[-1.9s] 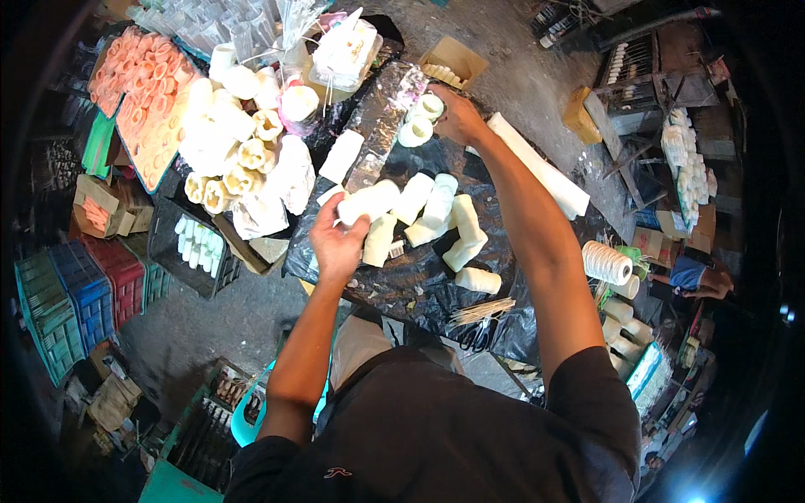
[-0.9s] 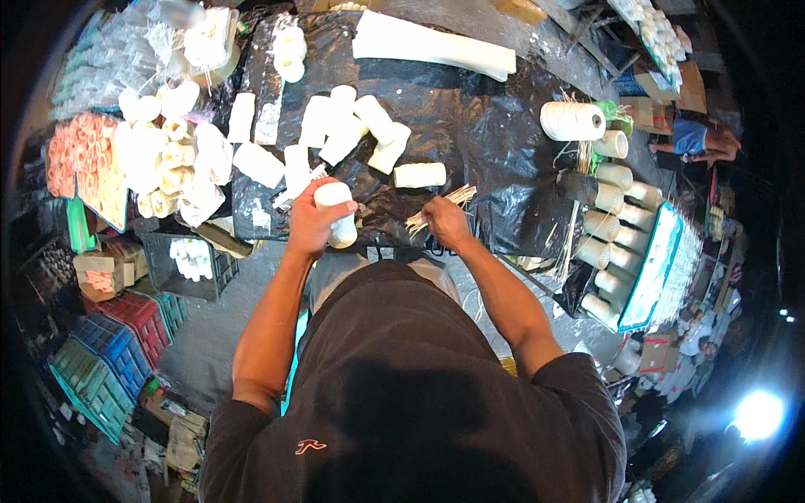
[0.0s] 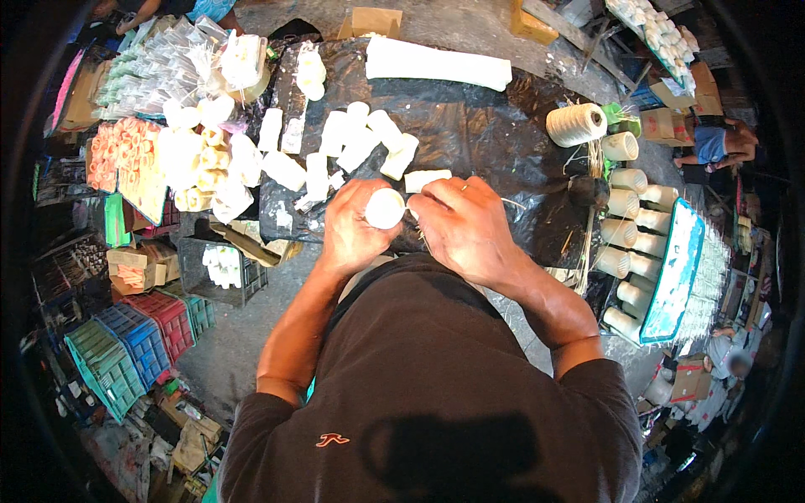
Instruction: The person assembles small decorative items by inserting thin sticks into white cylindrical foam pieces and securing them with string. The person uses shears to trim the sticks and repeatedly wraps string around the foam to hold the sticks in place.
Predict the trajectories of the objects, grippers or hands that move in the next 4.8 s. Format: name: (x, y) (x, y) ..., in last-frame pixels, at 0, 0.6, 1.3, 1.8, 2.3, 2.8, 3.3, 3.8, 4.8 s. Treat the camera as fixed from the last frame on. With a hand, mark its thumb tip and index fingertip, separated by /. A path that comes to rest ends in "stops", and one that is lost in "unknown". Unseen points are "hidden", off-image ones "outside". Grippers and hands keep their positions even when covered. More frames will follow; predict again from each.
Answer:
white cylindrical piece: (385, 209) (398, 164) (388, 174) (407, 164) (414, 180) (405, 205) (398, 215) (397, 181) (379, 197)
thin wick-like stick: (503, 201) hidden hidden hidden (449, 165) (424, 250) hidden hidden (498, 196)
left hand: (395, 210)/(385, 183) (395, 180)/(378, 137) (366, 172)/(370, 163) (396, 167)/(401, 160) (395, 166)/(407, 158) (403, 180)/(406, 177) (414, 177)/(420, 181) (425, 187)/(410, 154) (386, 194)/(376, 180)
right hand: (427, 217)/(424, 205) (422, 186)/(416, 155) (409, 180)/(407, 166) (416, 176)/(413, 167) (430, 169)/(425, 176) (420, 185)/(409, 189) (416, 206)/(407, 209) (435, 178)/(417, 179) (417, 206)/(406, 186)

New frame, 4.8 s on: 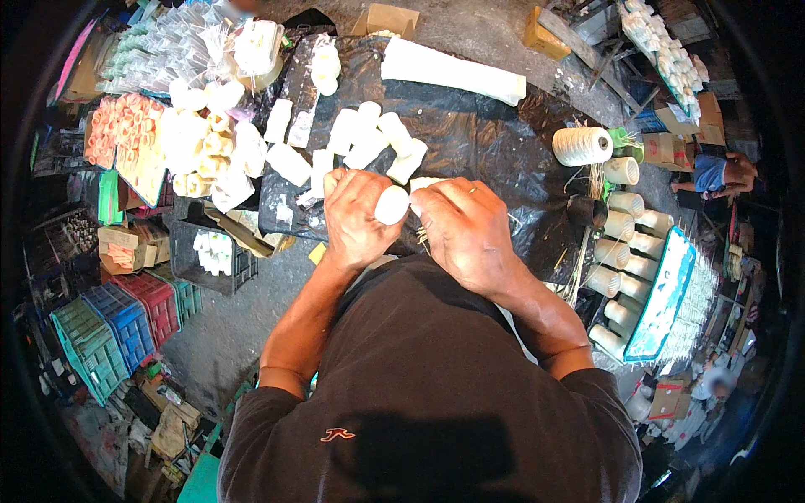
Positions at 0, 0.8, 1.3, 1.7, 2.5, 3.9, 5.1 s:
white cylindrical piece: (391, 205) (393, 210) (391, 206) (389, 202) (392, 200) (371, 177) (379, 182)
thin wick-like stick: (511, 218) (493, 224) (485, 236) hidden hidden hidden hidden
left hand: (398, 203)/(391, 188) (398, 210)/(390, 189) (392, 207)/(387, 188) (391, 206)/(386, 185) (393, 193)/(387, 169) (350, 160)/(377, 157) (337, 158)/(360, 152)
right hand: (430, 219)/(423, 200) (407, 224)/(411, 217) (404, 220)/(402, 212) (407, 219)/(398, 205) (412, 207)/(406, 187) (372, 186)/(363, 174) (375, 196)/(368, 177)

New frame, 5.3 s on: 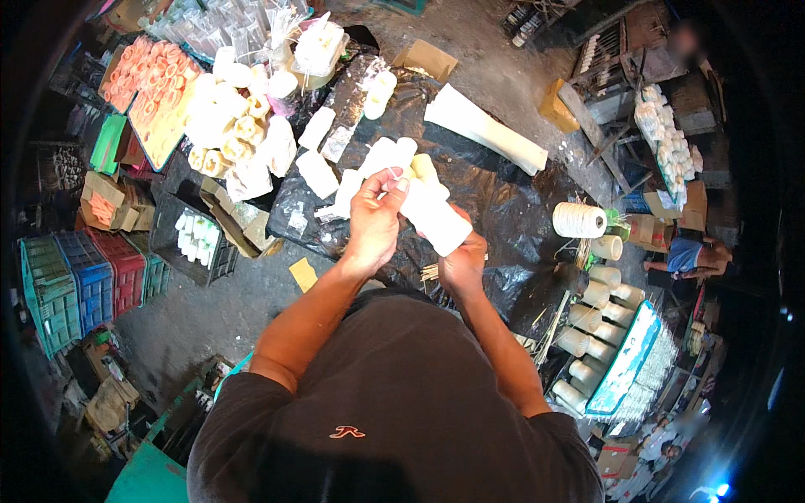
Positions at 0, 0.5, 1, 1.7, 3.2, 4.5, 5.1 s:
white cylindrical piece: (435, 219) (426, 211) (414, 200) (446, 206) (405, 181) (367, 124) (364, 122)
thin wick-like stick: (395, 177) hidden hidden hidden (426, 222) hidden hidden
left hand: (401, 183)/(402, 173) (404, 184)/(416, 182) (384, 182)/(402, 176) (412, 180)/(422, 186) (378, 179)/(382, 168) (363, 150)/(357, 130) (343, 138)/(334, 118)
right hand: (431, 227)/(434, 212) (425, 227)/(422, 209) (405, 208)/(405, 201) (428, 213)/(433, 204) (446, 208)/(443, 207) (369, 140)/(381, 118) (422, 175)/(428, 169)

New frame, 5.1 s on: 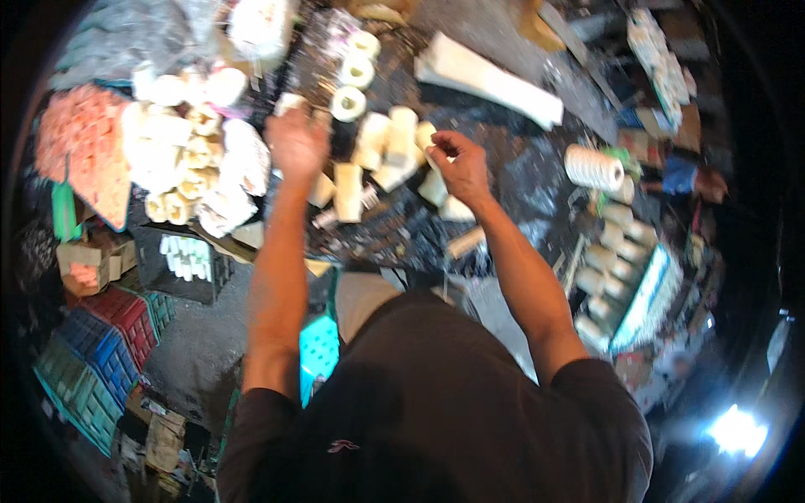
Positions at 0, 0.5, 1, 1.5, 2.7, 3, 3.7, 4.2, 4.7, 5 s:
white cylindrical piece: (289, 111) (279, 136) (382, 254) (484, 276) (491, 317) (495, 310) (493, 303) (480, 294) (414, 245) (449, 280)
thin wick-like stick: hidden hidden (513, 228) (567, 273) (567, 338) (560, 325) (536, 312) (517, 297) hidden hidden
left hand: (321, 125)/(302, 103) (284, 145)/(267, 127) (406, 297)/(411, 240) (495, 291)/(503, 258) (493, 305)/(506, 297) (495, 300)/(504, 291) (488, 294)/(500, 283) (475, 285)/(481, 271) (381, 202)/(416, 208) (410, 205)/(449, 194)
right hand: (430, 152)/(434, 141) (451, 279)/(438, 268) (493, 223)/(490, 219) (528, 275)/(525, 265) (522, 334)/(528, 330) (515, 326)/(518, 317) (510, 312)/(513, 304) (506, 300)/(507, 292) (508, 303)/(512, 294) (471, 305)/(474, 309)

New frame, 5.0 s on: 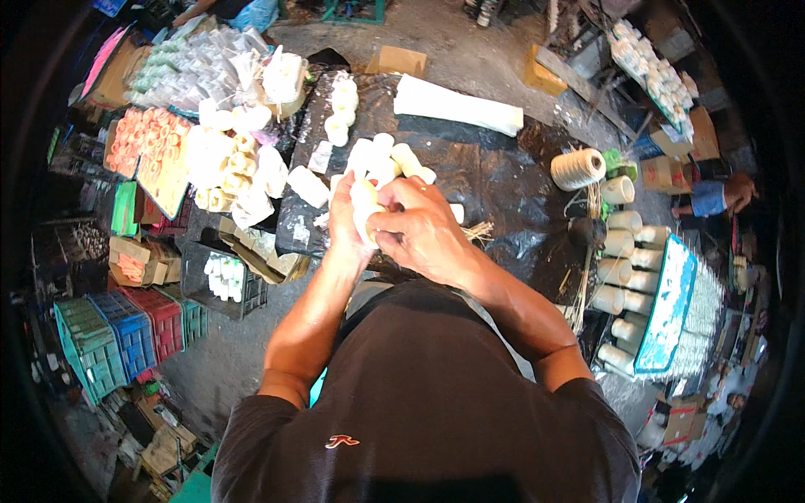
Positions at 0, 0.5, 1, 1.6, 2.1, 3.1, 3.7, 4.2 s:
white cylindrical piece: (366, 211) (382, 199) (363, 198) (349, 165) (330, 152) stops
white cylindrical piece: (381, 151) (381, 151) (381, 151) (381, 151) (381, 151) (386, 161) (381, 234) (383, 246)
left hand: (353, 172)/(382, 163) (355, 192)/(351, 172) (350, 192)/(348, 185) (343, 188)/(338, 165) (339, 163)/(329, 146) (342, 218)/(340, 192) (383, 245)/(375, 235) (376, 250)/(373, 234)
right hand: (383, 231)/(376, 224) (420, 210)/(419, 207) (411, 214)/(411, 205) (356, 183)/(363, 161) (340, 169)/(352, 152) (381, 174)/(393, 168) (449, 229)/(453, 230) (456, 214)/(458, 211)

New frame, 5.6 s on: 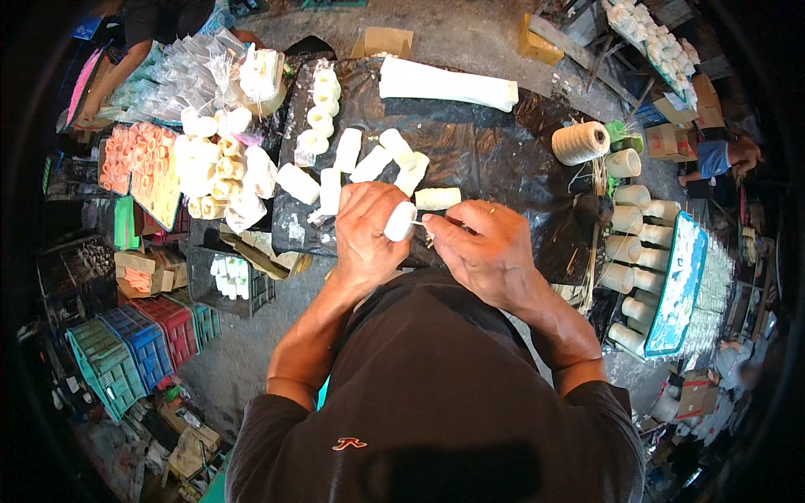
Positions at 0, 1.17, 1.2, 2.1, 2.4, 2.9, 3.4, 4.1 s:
white cylindrical piece: (400, 221) (412, 228) (413, 228) (404, 218) (403, 217) hidden hidden (395, 188)
thin wick-like stick: (421, 224) hidden hidden (504, 213) (499, 212) (492, 212) (437, 168) (369, 120)
left hand: (405, 217)/(406, 200) (410, 231)/(413, 207) (410, 231)/(414, 208) (402, 226)/(405, 198) (399, 225)/(402, 199) (406, 222)/(406, 197) (422, 219)/(419, 198) (383, 152)/(408, 155)
right hand: (440, 237)/(433, 224) (436, 242)/(432, 233) (434, 241)/(430, 233) (432, 232)/(428, 220) (424, 232)/(422, 222) (415, 231)/(410, 223) (427, 233)/(426, 223) (414, 201)/(409, 192)

